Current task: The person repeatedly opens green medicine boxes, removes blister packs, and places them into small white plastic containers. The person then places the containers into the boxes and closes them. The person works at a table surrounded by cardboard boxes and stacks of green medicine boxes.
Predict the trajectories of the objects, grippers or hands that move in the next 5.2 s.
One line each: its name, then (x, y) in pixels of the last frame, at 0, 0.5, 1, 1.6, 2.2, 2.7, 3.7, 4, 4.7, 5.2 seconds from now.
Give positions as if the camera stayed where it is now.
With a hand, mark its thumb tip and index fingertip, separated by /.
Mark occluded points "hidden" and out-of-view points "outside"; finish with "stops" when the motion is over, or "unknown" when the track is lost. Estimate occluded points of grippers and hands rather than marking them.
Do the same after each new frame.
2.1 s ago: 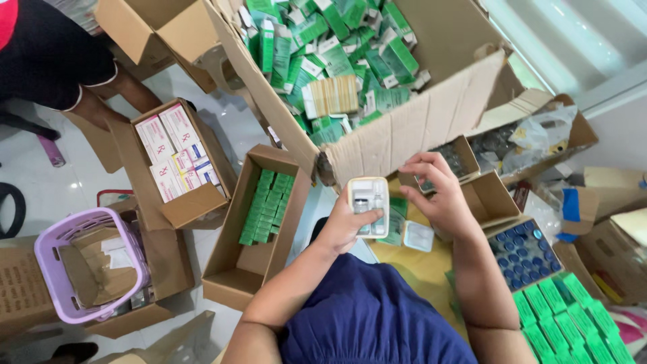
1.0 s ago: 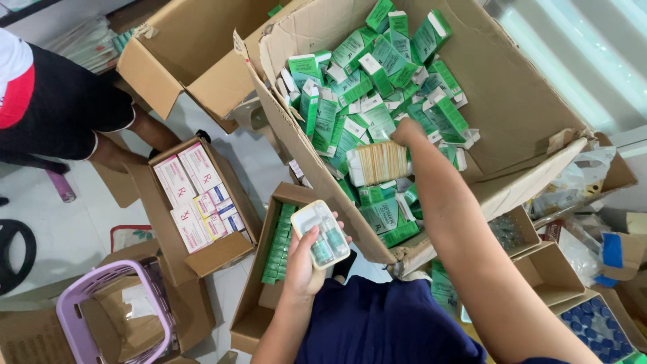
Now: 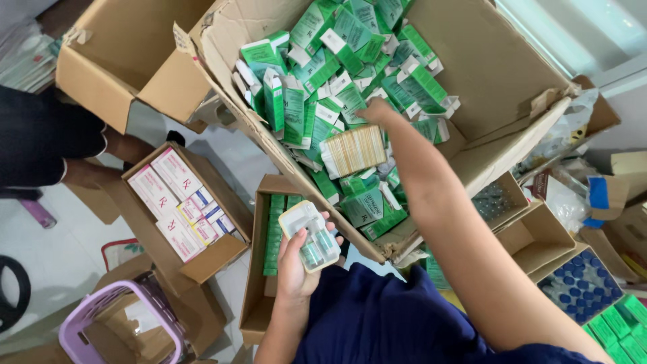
cream plastic tray with vial and ampoule: (309, 237) (350, 186) (345, 186) (346, 180) (348, 181) (483, 297) (485, 326) (502, 338) (472, 308) (476, 313)
green medicine box: hidden (357, 135) (349, 125) (346, 114) (390, 133) outside outside stops
small folded white leaflet: hidden hidden hidden hidden hidden (537, 282) (529, 336) (526, 354) (542, 309) (545, 315)
left hand: (304, 229)/(311, 209) (350, 180)/(342, 144) (342, 177)/(336, 143) (337, 171)/(333, 138) (341, 172)/(333, 139) (489, 293)/(485, 237) (479, 307)/(484, 285) (498, 317)/(504, 297) (465, 291)/(468, 273) (471, 295)/(474, 278)
right hand: (354, 115)/(368, 102) (387, 162)/(363, 125) (417, 147)/(425, 142) (407, 157)/(418, 147) (400, 116)/(412, 94) (523, 287)/(534, 270) (538, 338)/(533, 321) (531, 351)/(536, 336) (554, 311)/(551, 305) (559, 318)/(552, 301)

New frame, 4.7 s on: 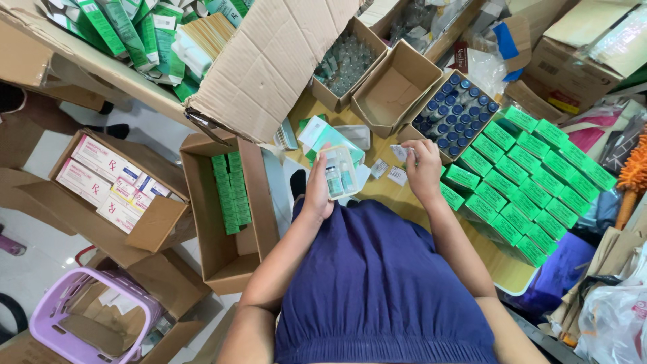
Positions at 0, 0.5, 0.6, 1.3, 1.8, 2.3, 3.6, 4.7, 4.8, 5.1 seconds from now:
cream plastic tray with vial and ampoule: (339, 172) (340, 174) (341, 174) (342, 175) (352, 178) (368, 195) (405, 206) (411, 231) stops
green medicine box: (332, 140) (332, 140) (332, 140) (332, 140) (332, 140) (332, 140) (349, 201) (355, 211) stops
small folded white leaflet: (401, 153) (404, 157) (407, 154) (411, 159) (374, 186) (366, 193) (400, 204) (405, 234) stops
left hand: (321, 155)/(331, 143) (324, 156)/(334, 144) (324, 157)/(335, 145) (327, 158)/(337, 145) (333, 158)/(351, 146) (343, 168)/(357, 150) (362, 199)/(369, 162) (386, 229)/(377, 179) stops
right hand: (412, 151)/(407, 146) (418, 156)/(405, 142) (420, 154)/(409, 141) (419, 158)/(406, 147) (385, 179)/(386, 163) (364, 197)/(375, 169) (401, 192)/(396, 154) (401, 224)/(385, 206) stops

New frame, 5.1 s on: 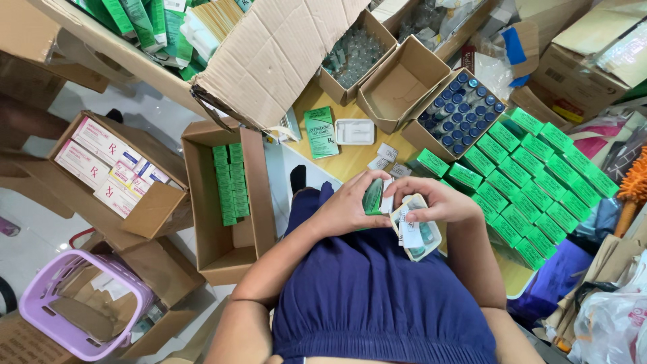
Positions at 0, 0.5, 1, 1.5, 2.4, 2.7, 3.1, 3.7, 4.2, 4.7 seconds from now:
cream plastic tray with vial and ampoule: (417, 227) (417, 222) (416, 222) (414, 180) (410, 174) (406, 175) (416, 183) (405, 185) (408, 136) (418, 104)
green medicine box: (377, 196) (376, 199) (376, 203) (348, 163) (355, 208) (354, 213) (365, 220) (372, 195) (379, 145) (392, 116)
small folded white leaflet: (410, 230) (411, 221) (406, 223) (413, 171) (408, 174) (405, 176) (417, 182) (398, 185) (406, 135) hidden
left hand: (392, 226)/(387, 176) (392, 215)/(387, 178) (382, 208)/(384, 184) (324, 138)/(351, 148) (332, 224)/(345, 201) (358, 223)/(376, 197) (363, 229)/(393, 217) (372, 214)/(393, 207) (381, 167)/(401, 163) (395, 134)/(422, 131)
right hand: (406, 221)/(388, 198) (405, 213)/(387, 190) (402, 213)/(383, 190) (422, 166)/(417, 153) (415, 173)/(417, 153) (413, 172)/(415, 155) (425, 179)/(422, 162) (403, 185)/(413, 164) (404, 139)/(420, 118) (426, 108)/(435, 80)

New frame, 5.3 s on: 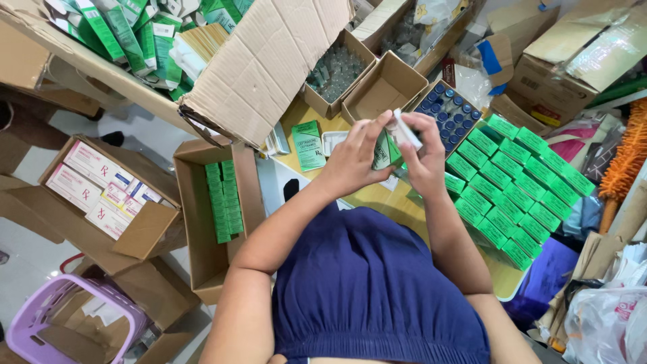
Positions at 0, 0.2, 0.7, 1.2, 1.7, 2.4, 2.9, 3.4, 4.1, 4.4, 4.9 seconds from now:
green medicine box: (385, 147) (394, 148) (425, 158) (434, 230) (472, 236) (453, 226) stops
white plastic tray: (335, 143) (335, 143) (335, 143) (335, 143) (335, 143) (335, 143) (335, 143) (347, 154) (335, 165) (309, 148) (313, 157)
white plastic tray: hidden hidden hidden hidden hidden hidden hidden hidden (355, 176) (348, 176) (353, 157)
left hand: (391, 172)/(387, 112) (397, 171)/(393, 118) (424, 188)/(424, 142) (410, 223)/(417, 203) (403, 209)/(410, 193) (327, 175)/(301, 149) (332, 171)/(324, 140) (340, 175)/(334, 148) (329, 163)/(321, 163) (299, 144)/(295, 144) (303, 142)/(302, 142)
right hand: (403, 139)/(407, 118) (406, 142)/(409, 128) (421, 180)/(428, 156) (435, 244)/(441, 224) (466, 249)/(480, 236) (346, 197)/(343, 185) (367, 179)/(368, 160) (357, 179)/(373, 151) (340, 175)/(350, 147) (339, 181)/(350, 154) (334, 175)/(338, 156)

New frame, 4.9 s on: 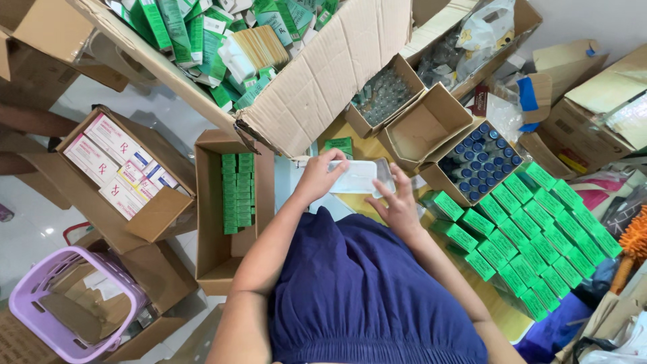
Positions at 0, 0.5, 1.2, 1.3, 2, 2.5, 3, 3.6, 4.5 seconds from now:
white plastic tray: (353, 177) (317, 167) (329, 167) (340, 164) (376, 186) (367, 182) (386, 188) (381, 185) (398, 189)
clear glass ampoule: hidden hidden (381, 105) (386, 127) (385, 192) (377, 185) (383, 188) (391, 192) (412, 195)
blue-capped glass vial: hidden hidden hidden hidden hidden hidden (398, 192) (377, 190) (398, 195)
left hand: (345, 161)/(343, 160) (294, 159)/(315, 150) (305, 153)/(328, 152) (316, 147)/(340, 148) (384, 185)/(383, 168) (377, 186)/(372, 164) (369, 171)/(390, 172) (386, 193)/(386, 170) (402, 180)/(407, 173)
right hand: (371, 199)/(380, 181) (368, 149)/(366, 140) (402, 104)/(400, 100) (410, 118)/(406, 112) (390, 173)/(401, 162) (469, 182)/(479, 172) (412, 192)/(412, 178) (448, 186)/(453, 181) (410, 226)/(409, 210)

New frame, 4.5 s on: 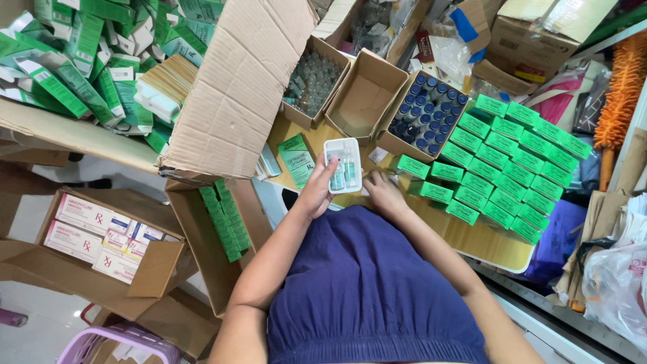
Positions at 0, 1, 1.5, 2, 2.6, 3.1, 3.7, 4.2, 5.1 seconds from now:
green medicine box: (297, 160) (297, 160) (297, 160) (297, 160) (297, 160) (297, 160) (297, 160) (285, 144) (337, 196)
white plastic tray: (343, 166) (323, 179) (305, 180) (277, 189) (254, 176) (260, 174) (312, 142) (364, 144) (384, 142)
blue-capped glass vial: (337, 174) (317, 188) (298, 185) (269, 195) (247, 181) (252, 179) (303, 150) (354, 150) (367, 144)
small folded white leaflet: (366, 188) (330, 180) (317, 180) (290, 187) (268, 173) (273, 171) (321, 148) (370, 153) (381, 156)
left hand: (334, 158)/(340, 148) (313, 176)/(319, 161) (311, 185)/(302, 163) (286, 193)/(274, 174) (266, 179)/(255, 161) (271, 178)/(255, 157) (287, 159)/(276, 140) (308, 159)/(271, 131) (318, 190)/(347, 161)
right hand: (368, 196)/(363, 182) (335, 200)/(333, 182) (335, 196)/(329, 177) (318, 177)/(310, 160) (327, 184)/(325, 154) (323, 179)/(320, 148) (317, 142)/(308, 137) (369, 144)/(361, 137) (384, 148)/(373, 135)

